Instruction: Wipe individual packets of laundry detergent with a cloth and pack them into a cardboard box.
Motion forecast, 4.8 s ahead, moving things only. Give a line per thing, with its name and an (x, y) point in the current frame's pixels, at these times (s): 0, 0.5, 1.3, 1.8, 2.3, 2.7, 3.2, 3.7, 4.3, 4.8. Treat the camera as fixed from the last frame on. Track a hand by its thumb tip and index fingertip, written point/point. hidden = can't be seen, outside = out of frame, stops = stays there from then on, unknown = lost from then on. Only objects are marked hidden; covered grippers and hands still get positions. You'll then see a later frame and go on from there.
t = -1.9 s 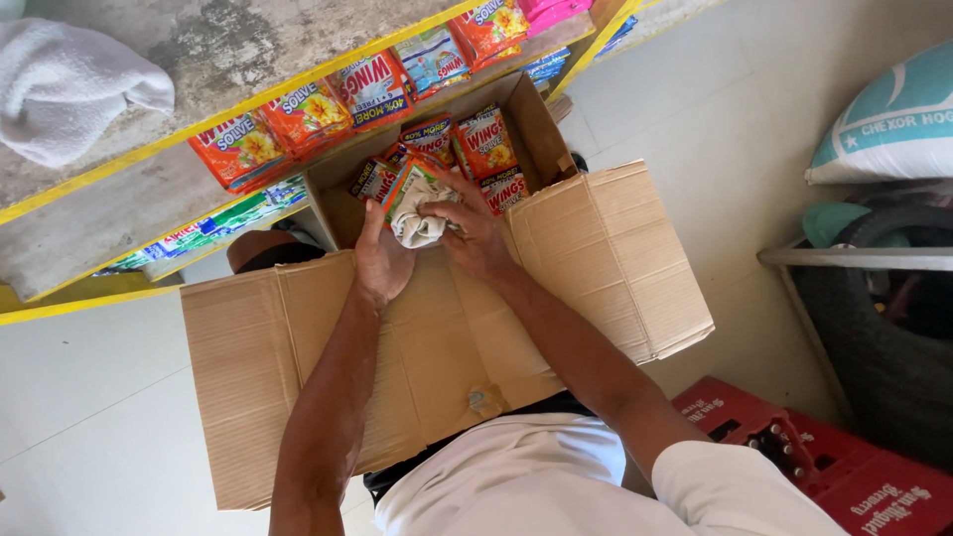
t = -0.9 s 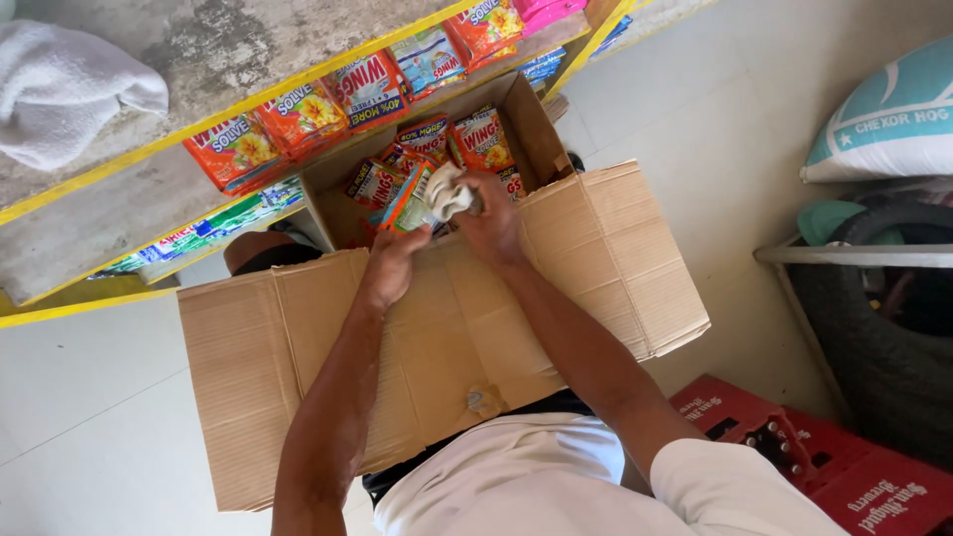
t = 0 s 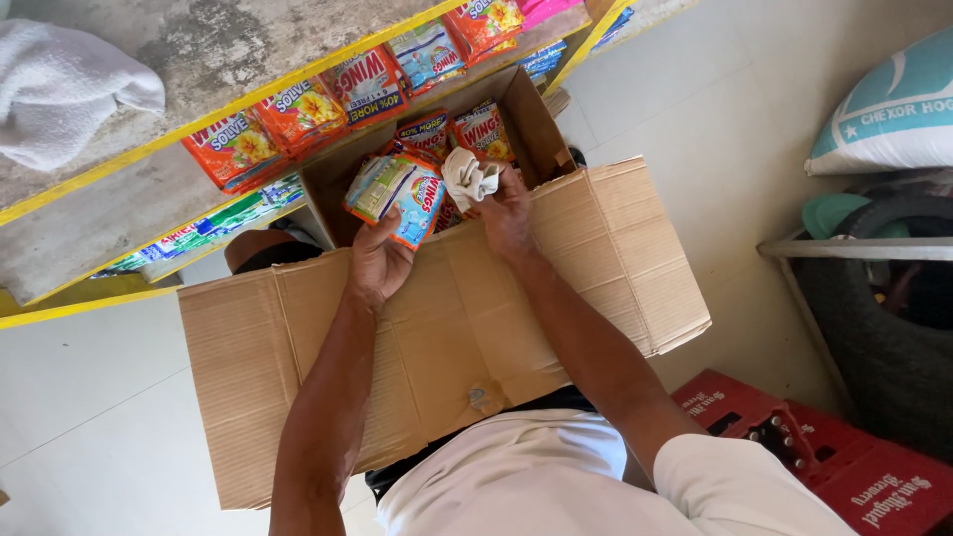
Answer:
small white wiping cloth: (469, 179) (423, 219) (440, 196) (444, 194) (446, 201) (427, 232) (424, 238) (425, 238) (464, 190) (453, 203)
left hand: (398, 211)/(394, 194) (356, 201)/(410, 188) (392, 207)/(420, 189) (388, 203)/(421, 193) (384, 209)/(411, 197) (378, 207)/(412, 197) (382, 212)/(414, 202) (384, 212)/(413, 199) (409, 210)/(415, 206) (406, 214)/(406, 205)
right hand: (462, 191)/(478, 170) (418, 227)/(425, 214) (439, 203)/(449, 189) (447, 195)/(452, 186) (447, 205)/(453, 197) (426, 235)/(433, 224) (424, 240)/(429, 232) (424, 240)/(433, 230) (472, 202)/(472, 179) (450, 216)/(459, 194)

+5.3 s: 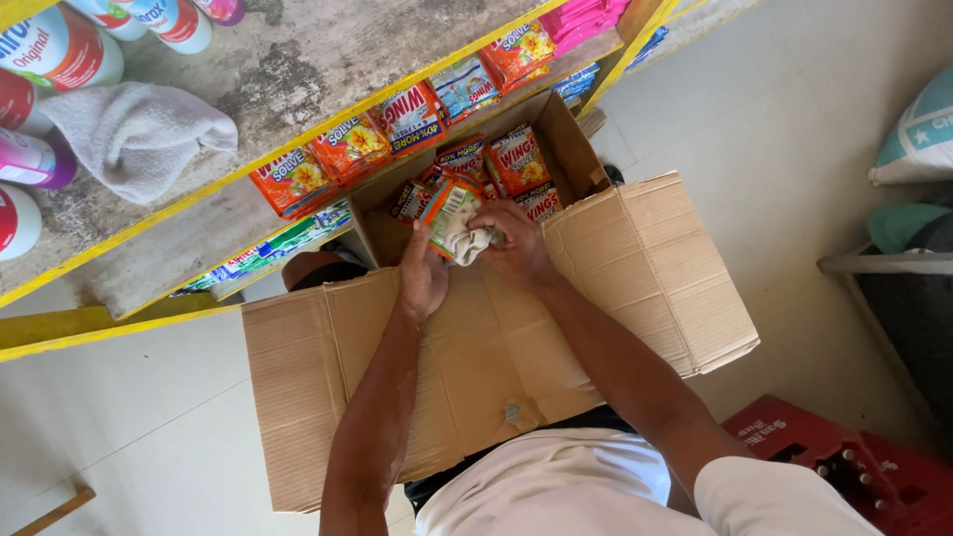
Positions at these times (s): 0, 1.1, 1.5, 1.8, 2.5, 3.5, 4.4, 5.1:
small white wiping cloth: (471, 238) (464, 229) (452, 258) (478, 229) (494, 229) (451, 241) (474, 212) (449, 247)
left hand: (428, 229)/(444, 223) (400, 229)/(450, 217) (393, 231)/(438, 215) (415, 232)/(431, 221) (476, 239)/(476, 231) (400, 216)/(444, 209) (402, 222)/(452, 211) (402, 222)/(453, 216)
right hand: (473, 244)/(479, 225) (468, 227)/(469, 219) (454, 257)/(456, 247) (478, 235)/(484, 221) (501, 239)/(495, 212) (461, 238)/(465, 226) (477, 217)/(478, 207) (453, 250)/(456, 239)

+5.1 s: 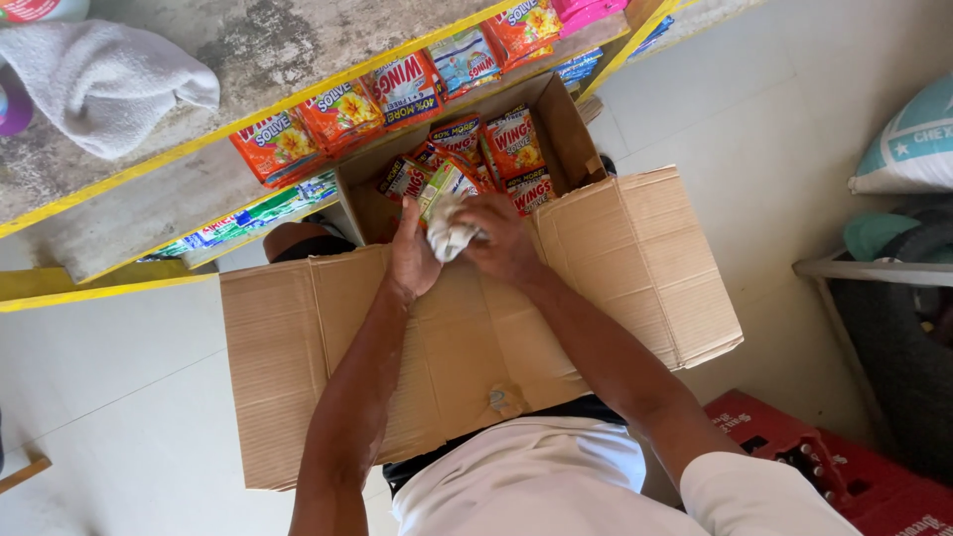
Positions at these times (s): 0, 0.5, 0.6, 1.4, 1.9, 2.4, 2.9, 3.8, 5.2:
small white wiping cloth: (448, 229) (461, 223) (446, 243) (493, 188) (453, 228) (456, 227) (482, 198) (451, 229) (479, 192)
left hand: (399, 200)/(451, 197) (400, 197)/(451, 192) (397, 201)/(457, 205) (429, 203)/(432, 195) (422, 212)/(441, 195) (429, 212)/(443, 198) (420, 205)/(428, 188) (416, 205)/(449, 212) (432, 210)/(456, 206)
right hand: (451, 232)/(456, 221) (454, 226)/(463, 214) (442, 247)/(449, 235) (494, 197)/(501, 178) (452, 233)/(459, 221) (453, 232)/(462, 216) (483, 213)/(488, 190) (445, 236)/(450, 225) (476, 194)/(484, 183)

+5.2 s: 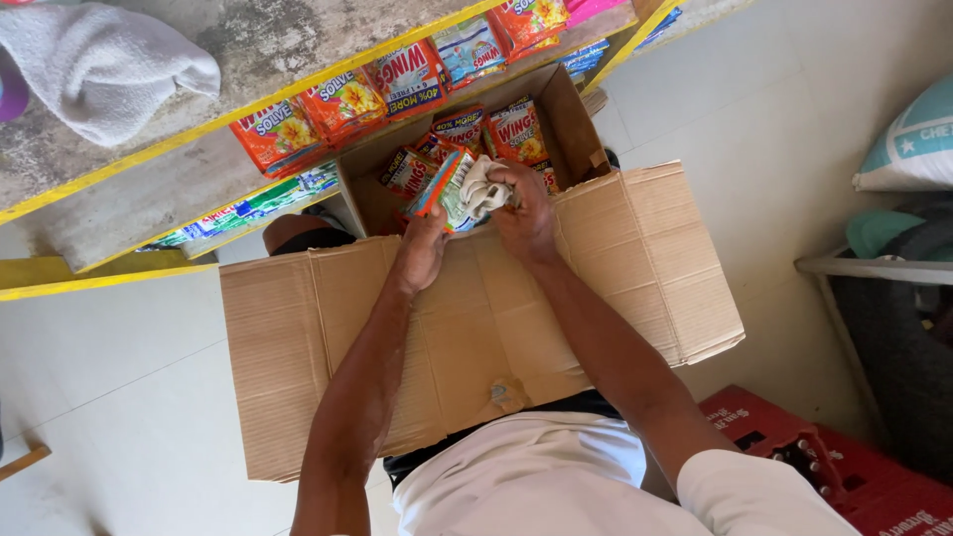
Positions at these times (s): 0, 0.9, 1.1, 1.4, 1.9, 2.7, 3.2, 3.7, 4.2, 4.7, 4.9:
small white wiping cloth: (485, 188) (465, 209) (471, 202) (449, 232) (447, 242) (481, 196) (475, 207) (469, 221) (501, 207) (528, 204) (514, 207)
folded strip of orange detergent packets: (447, 194) (434, 180) (436, 188) (434, 184) (433, 183) (425, 199) (438, 199) (424, 192) (444, 195) (469, 208) (471, 207)
left hand: (437, 203)/(461, 201) (417, 194)/(438, 185) (432, 200)/(441, 184) (405, 198)/(442, 192) (423, 201)/(439, 187) (401, 194)/(427, 190) (429, 206)/(442, 196) (400, 191)/(420, 181) (429, 194)/(439, 190) (486, 244)/(441, 188) (466, 232)/(466, 204)
right hand: (483, 189)/(491, 178) (460, 213)/(469, 204) (467, 205)/(477, 194) (446, 233)/(450, 223) (442, 244)/(450, 231) (479, 201)/(487, 188) (468, 208)/(477, 196) (466, 223)/(471, 208) (502, 207)/(498, 180) (537, 203)/(527, 177) (520, 214)/(521, 172)

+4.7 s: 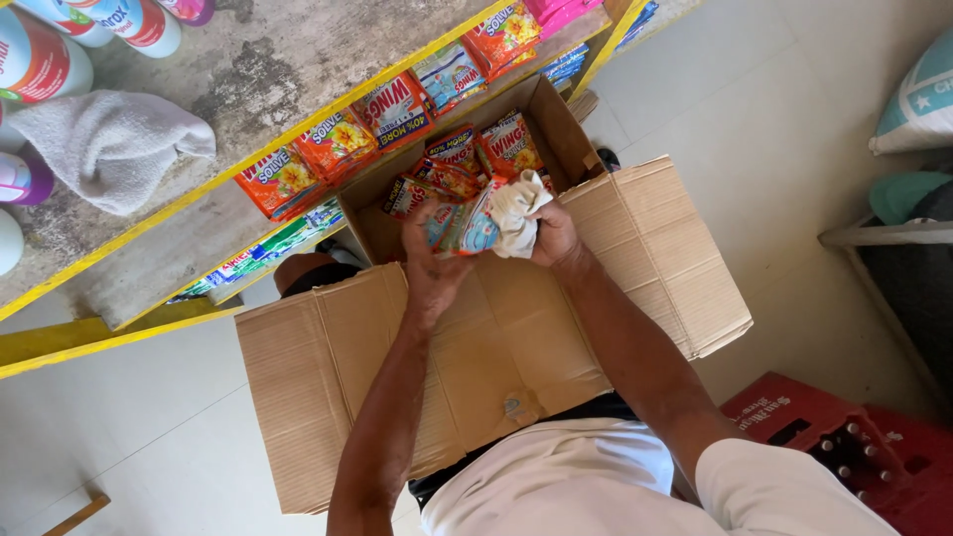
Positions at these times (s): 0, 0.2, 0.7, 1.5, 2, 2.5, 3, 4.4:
small white wiping cloth: (518, 213) (503, 218) (446, 242) (480, 203) (469, 214) (462, 232) (452, 241) (480, 241)
folded strip of orange detergent packets: (462, 223) (465, 221) (454, 202) (453, 213) (444, 210) (441, 208) (440, 203) (447, 221)
left hand: (483, 256)/(433, 207) (464, 245)/(462, 218) (460, 257)/(467, 238) (468, 257)/(467, 231) (457, 261)/(458, 236) (462, 263)/(463, 235) (453, 256)/(459, 237) (459, 250)/(459, 229)
right hand: (526, 211)/(513, 186) (510, 223)/(506, 183) (446, 253)/(447, 231) (479, 207)/(488, 186) (470, 214)/(473, 193) (455, 241)/(464, 213) (445, 255)/(452, 229) (473, 246)/(476, 218)

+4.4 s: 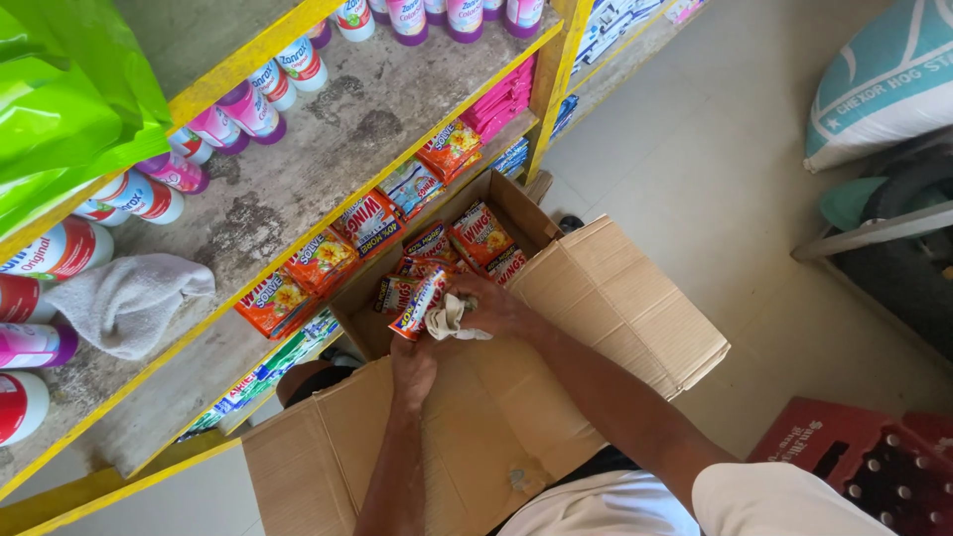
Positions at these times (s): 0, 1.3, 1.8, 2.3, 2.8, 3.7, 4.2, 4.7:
small white wiping cloth: (453, 317) (447, 288) (440, 304) (460, 295) (460, 304) (438, 300) (433, 308) (435, 311)
folded strip of orange detergent packets: (420, 305) (402, 273) (402, 282) (394, 281) (406, 282) (424, 302) stops
left hand: (436, 330)/(432, 310) (441, 326)/(443, 313) (441, 325)/(442, 312) (430, 321)/(430, 310) (448, 330)/(444, 317) (379, 312)/(424, 289) (383, 310)/(426, 289) (390, 310)/(432, 291)
right hand: (446, 323)/(445, 298) (444, 298)/(448, 275) (448, 302)/(439, 290) (451, 296)/(451, 277) (455, 313)/(450, 294) (434, 305)/(434, 285) (430, 314)/(426, 295) (431, 323)/(427, 303)

